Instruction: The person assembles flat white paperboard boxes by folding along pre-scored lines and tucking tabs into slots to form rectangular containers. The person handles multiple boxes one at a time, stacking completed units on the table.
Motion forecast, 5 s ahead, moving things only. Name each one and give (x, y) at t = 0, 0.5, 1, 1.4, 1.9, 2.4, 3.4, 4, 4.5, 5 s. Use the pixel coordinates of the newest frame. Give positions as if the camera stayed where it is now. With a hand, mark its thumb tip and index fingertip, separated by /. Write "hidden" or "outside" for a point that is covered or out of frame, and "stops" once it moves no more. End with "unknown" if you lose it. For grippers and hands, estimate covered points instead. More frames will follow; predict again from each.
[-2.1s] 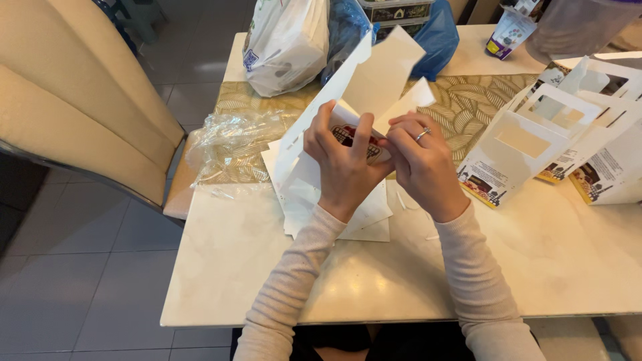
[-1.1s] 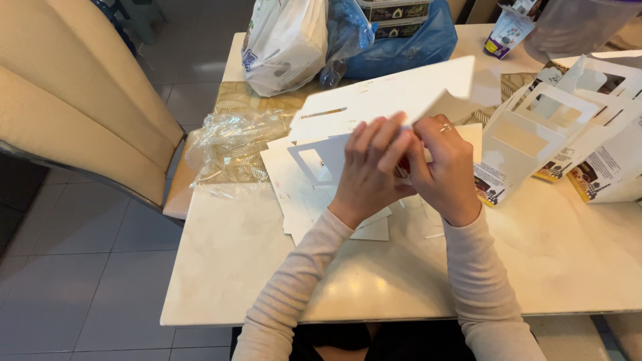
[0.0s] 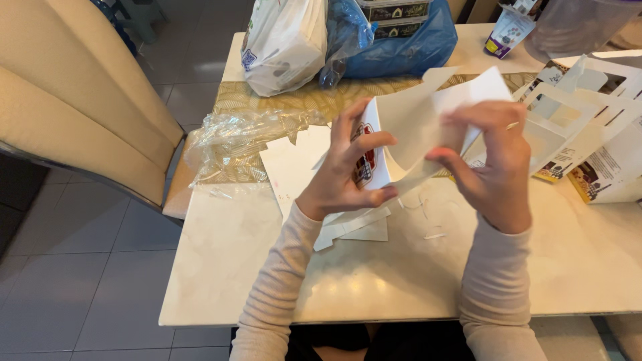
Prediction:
white printed paperboard box: (411, 140) (406, 128) (405, 126) (408, 132) (399, 136) (407, 134) (404, 115) (405, 125) (404, 111) (413, 128)
left hand: (394, 193)/(391, 136) (396, 177)/(376, 124) (395, 178)/(375, 124) (389, 182)/(379, 126) (387, 181)/(378, 127) (384, 188)/(380, 135) (375, 178)/(358, 126) (395, 184)/(380, 130) (377, 181)/(352, 122) (389, 193)/(401, 149)
right hand: (428, 151)/(454, 123) (396, 162)/(404, 140) (400, 164)/(399, 152) (401, 177)/(445, 122) (430, 164)/(430, 155) (435, 158)/(442, 133) (395, 170)/(397, 153) (400, 171)/(403, 167) (417, 163)/(411, 152) (412, 155)/(423, 117)

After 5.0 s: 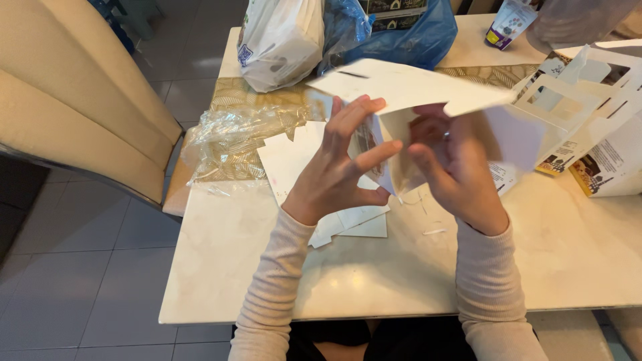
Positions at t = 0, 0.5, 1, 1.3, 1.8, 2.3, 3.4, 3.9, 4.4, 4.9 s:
white printed paperboard box: (409, 122) (416, 125) (422, 143) (412, 162) (414, 130) (363, 159) (360, 173) (388, 164) (390, 167) (384, 164)
left hand: (386, 189)/(396, 144) (385, 186)/(395, 141) (375, 200)/(383, 140) (350, 196)/(365, 136) (348, 142)/(337, 92) (296, 156)/(335, 89) (292, 170)/(353, 110) (371, 220)/(371, 124) (377, 228)/(381, 133) (377, 217)/(369, 125)
right hand: (408, 150)/(419, 111) (442, 143)/(437, 119) (511, 127)/(517, 103) (565, 105)/(537, 72) (476, 155)/(475, 86) (382, 190)/(382, 170) (415, 172)/(427, 172) (415, 163)/(420, 151) (421, 173)/(419, 161) (403, 172)/(407, 148)

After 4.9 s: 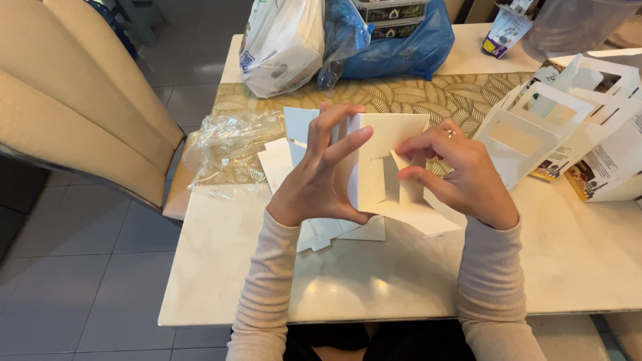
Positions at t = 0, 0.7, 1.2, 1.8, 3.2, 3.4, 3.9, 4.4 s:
white printed paperboard box: (383, 168) (390, 159) (388, 164) (375, 177) (380, 159) (379, 158) (389, 166) (400, 178)
left hand: (376, 221)/(368, 130) (380, 212)/(358, 115) (390, 180)/(342, 92) (395, 167)/(373, 113) (364, 155)/(350, 117) (363, 157)/(350, 117) (383, 213)/(396, 149) (392, 222)/(407, 161)
right hand: (402, 177)/(406, 153) (415, 149)/(424, 137) (441, 129)/(440, 127) (400, 152)/(399, 145) (422, 145)/(438, 139) (418, 139)/(432, 139) (426, 151)/(419, 138) (419, 155)/(420, 147)

